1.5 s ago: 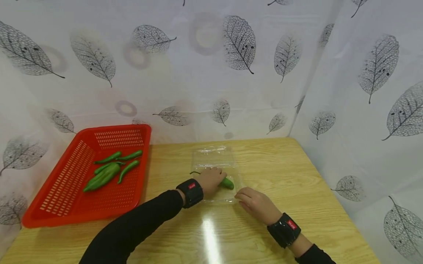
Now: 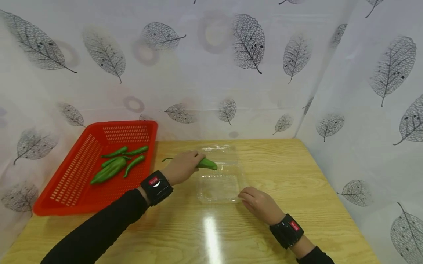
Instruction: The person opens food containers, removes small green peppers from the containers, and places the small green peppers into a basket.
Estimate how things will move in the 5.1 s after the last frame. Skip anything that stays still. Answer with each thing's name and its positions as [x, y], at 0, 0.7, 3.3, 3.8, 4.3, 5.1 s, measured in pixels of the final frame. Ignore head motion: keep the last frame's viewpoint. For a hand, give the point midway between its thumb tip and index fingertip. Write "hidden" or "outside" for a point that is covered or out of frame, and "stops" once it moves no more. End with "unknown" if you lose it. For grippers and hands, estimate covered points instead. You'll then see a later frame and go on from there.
green pepper with a long stem: [200, 162] [157, 149] [128, 172] [128, 176] [128, 178] [128, 181]
left hand: [202, 166] [160, 151] [128, 176] [129, 179] [128, 181] [128, 182]

